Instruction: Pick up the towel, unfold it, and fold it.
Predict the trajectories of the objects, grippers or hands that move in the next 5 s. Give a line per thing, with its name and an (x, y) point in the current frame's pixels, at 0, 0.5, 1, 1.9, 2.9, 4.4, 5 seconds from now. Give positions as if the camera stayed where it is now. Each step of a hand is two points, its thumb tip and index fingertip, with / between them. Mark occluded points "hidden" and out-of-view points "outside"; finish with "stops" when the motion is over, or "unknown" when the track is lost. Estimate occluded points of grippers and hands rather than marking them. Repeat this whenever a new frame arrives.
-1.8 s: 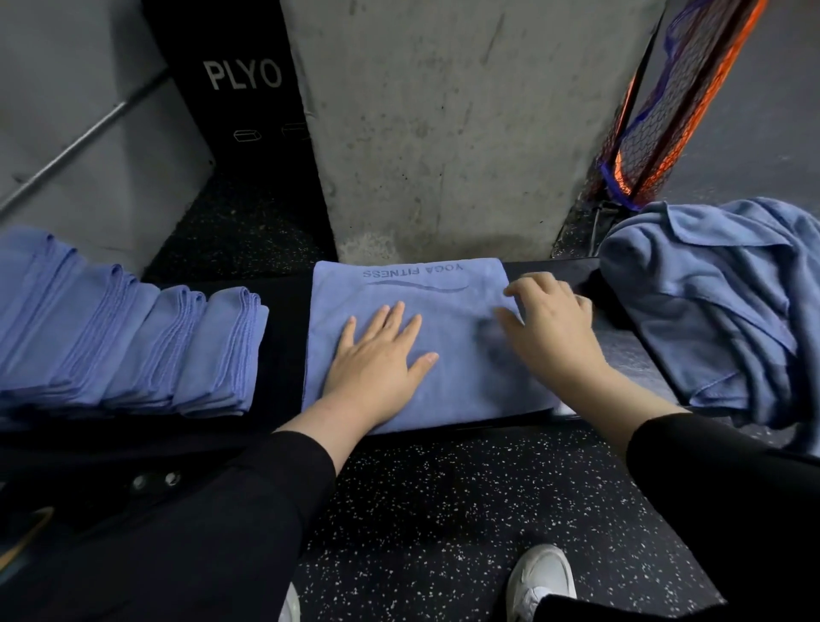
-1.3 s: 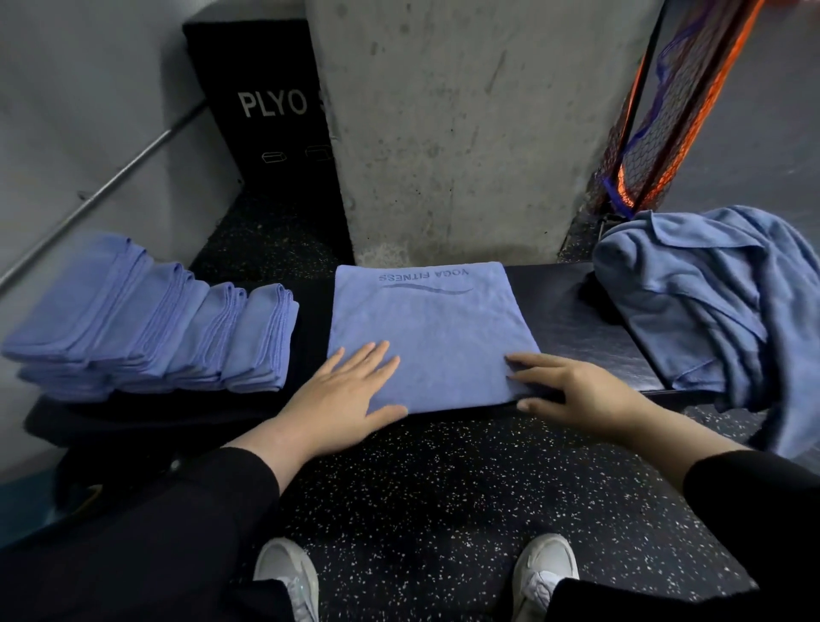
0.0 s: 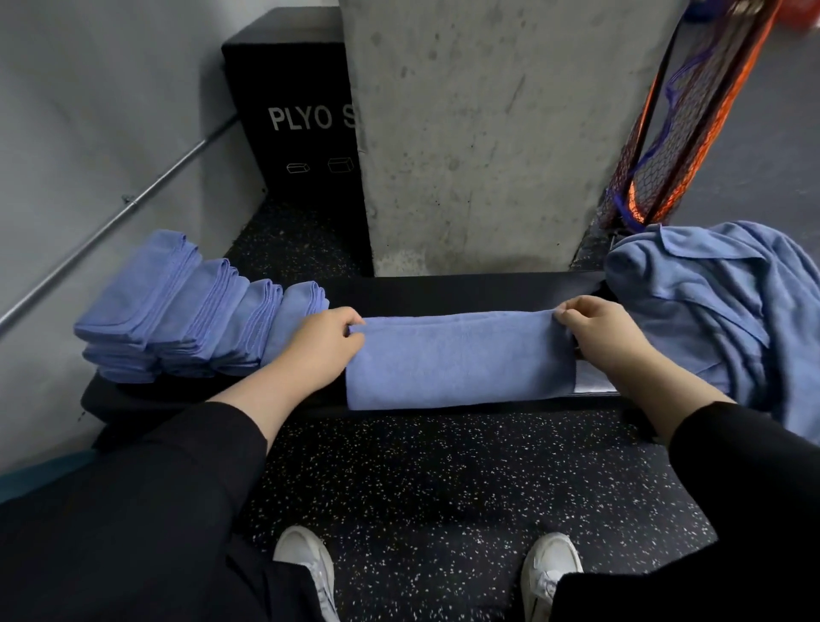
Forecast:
blue towel: (461, 359) (451, 349) (450, 346) (446, 314) (446, 324) stops
left hand: (353, 333)/(365, 337) (385, 311)/(383, 289) (421, 344)/(425, 315) (400, 356)/(410, 356) (409, 335)/(402, 346) (416, 339)/(413, 307) (428, 351)/(411, 352)
right hand: (556, 312)/(553, 320) (516, 298)/(535, 285) (459, 338)/(475, 311) (473, 337)/(476, 333) (477, 342)/(473, 341) (472, 339)/(468, 313) (480, 348)/(486, 345)

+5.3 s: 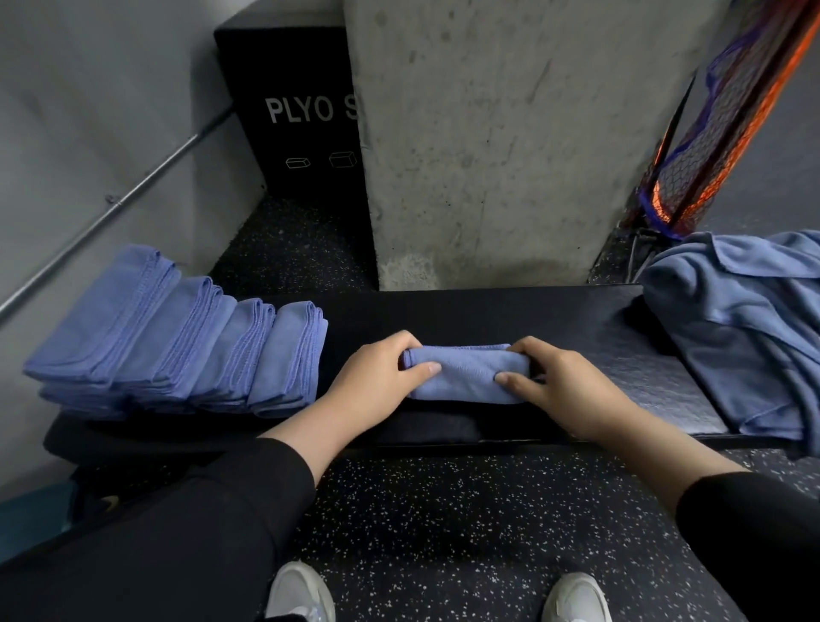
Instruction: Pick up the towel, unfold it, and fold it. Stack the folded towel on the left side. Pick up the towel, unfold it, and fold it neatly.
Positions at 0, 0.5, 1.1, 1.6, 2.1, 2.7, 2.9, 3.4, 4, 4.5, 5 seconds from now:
blue towel: (466, 373) (466, 365) (464, 344) (394, 319) (285, 321) (250, 330) (243, 333) (233, 329) stops
left hand: (436, 364)/(423, 366) (461, 378)/(458, 334) (439, 346)/(428, 321) (364, 329)/(356, 324) (232, 364)/(238, 360) (133, 366)/(154, 368) (187, 398)/(207, 388) (253, 322)/(271, 309) (547, 327)/(541, 318) (581, 343)/(575, 330) (606, 330)/(596, 314)
right hand: (499, 375)/(509, 366) (481, 377)/(479, 341) (491, 319)/(496, 308) (419, 303)/(413, 306) (292, 282)/(303, 290) (244, 302)/(272, 308) (244, 302)/(252, 279) (355, 277)/(358, 273) (630, 334)/(633, 319) (771, 321)/(782, 292) (772, 276)/(763, 269)

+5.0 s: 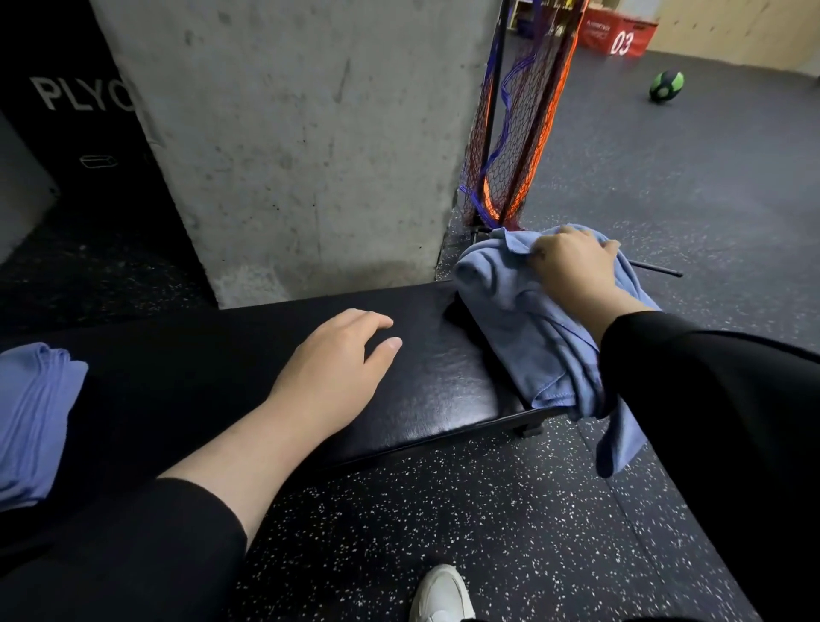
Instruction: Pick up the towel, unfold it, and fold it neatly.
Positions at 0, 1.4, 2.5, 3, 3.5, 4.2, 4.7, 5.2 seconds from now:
blue towel: (592, 308) (175, 380) (35, 617) (139, 489) (269, 412) (267, 408) (276, 402) (282, 402)
left hand: (394, 334)/(391, 318) (194, 327)/(135, 355) outside outside (259, 385)/(247, 353) (251, 344)/(236, 311) (299, 365)/(290, 328) (298, 365)/(291, 328)
right hand: (544, 265)/(539, 259) (319, 210)/(312, 239) (435, 212)/(421, 249) (416, 229)/(396, 242) (307, 364)/(333, 334) (324, 349)/(336, 316) (358, 329)/(367, 331) (398, 334)/(384, 333)

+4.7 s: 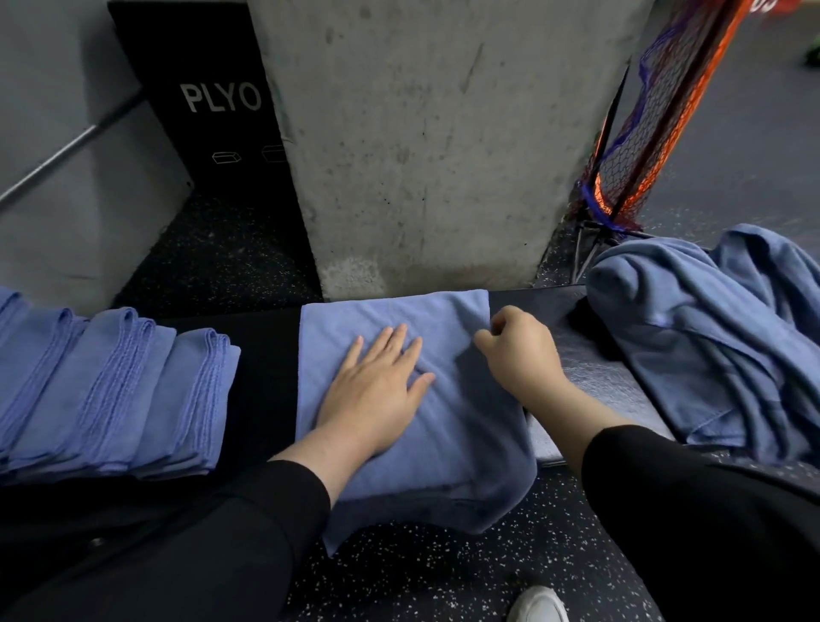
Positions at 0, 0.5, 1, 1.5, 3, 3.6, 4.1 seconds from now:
blue towel: (416, 408) (421, 409) (422, 410) (415, 411) (415, 390) (407, 382) (405, 374)
left hand: (426, 368)/(414, 328) (426, 368)/(416, 329) (415, 400)/(410, 355) (406, 339)/(394, 303) (343, 481)/(346, 434) (315, 451)/(289, 467) (310, 403)/(294, 428)
right hand: (484, 334)/(493, 337) (525, 343)/(510, 340) (469, 366)/(484, 374) (485, 357)/(514, 351) (528, 462)/(526, 432) (541, 419)/(545, 421) (525, 413)/(521, 409)

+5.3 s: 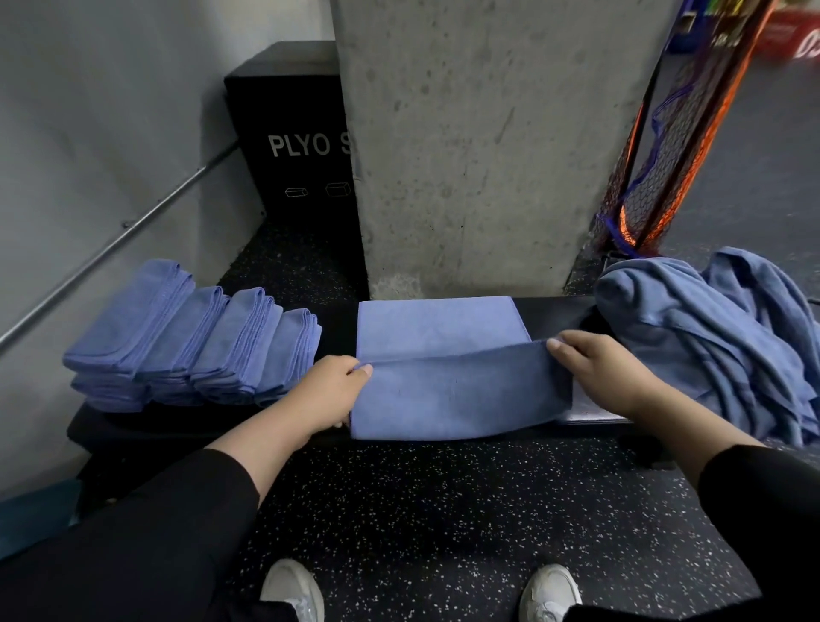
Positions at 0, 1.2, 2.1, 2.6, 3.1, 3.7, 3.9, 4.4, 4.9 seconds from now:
blue towel: (452, 369) (447, 383) (447, 371) (448, 380) (453, 363) (453, 386) (451, 371) (453, 376) (452, 355)
left hand: (366, 364)/(356, 389) (379, 365)/(358, 384) (375, 313)/(365, 336) (372, 360)/(357, 385) (355, 291)/(344, 318) (368, 311)/(360, 331) (360, 299)/(354, 319) (385, 318)/(383, 308) (389, 290)/(379, 295)
right hand: (548, 343)/(569, 368) (517, 364)/(532, 382) (503, 309)/(508, 330) (519, 357)/(532, 377) (534, 280)/(529, 307) (509, 306)/(520, 327) (523, 296)/(526, 315) (506, 328)/(507, 312) (519, 303)/(521, 283)

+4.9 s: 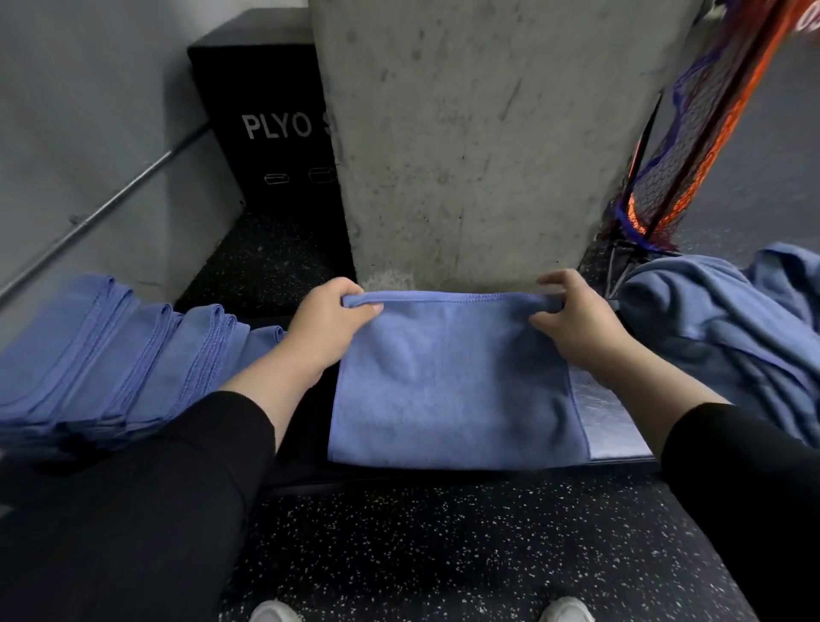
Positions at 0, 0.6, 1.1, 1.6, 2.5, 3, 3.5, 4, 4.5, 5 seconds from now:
blue towel: (456, 381) (445, 356) (461, 436) (519, 550) (459, 393) (458, 382) (459, 387) (458, 381) (473, 442) (466, 408)
left hand: (377, 303)/(366, 309) (215, 217)/(223, 240) outside outside (442, 412)/(425, 366) (427, 392)/(421, 349) (404, 474)/(401, 406) (359, 448)/(366, 434) (343, 419)/(348, 436) (354, 347)/(363, 355)
right hand: (536, 316)/(537, 290) (648, 232)/(683, 242) outside unknown

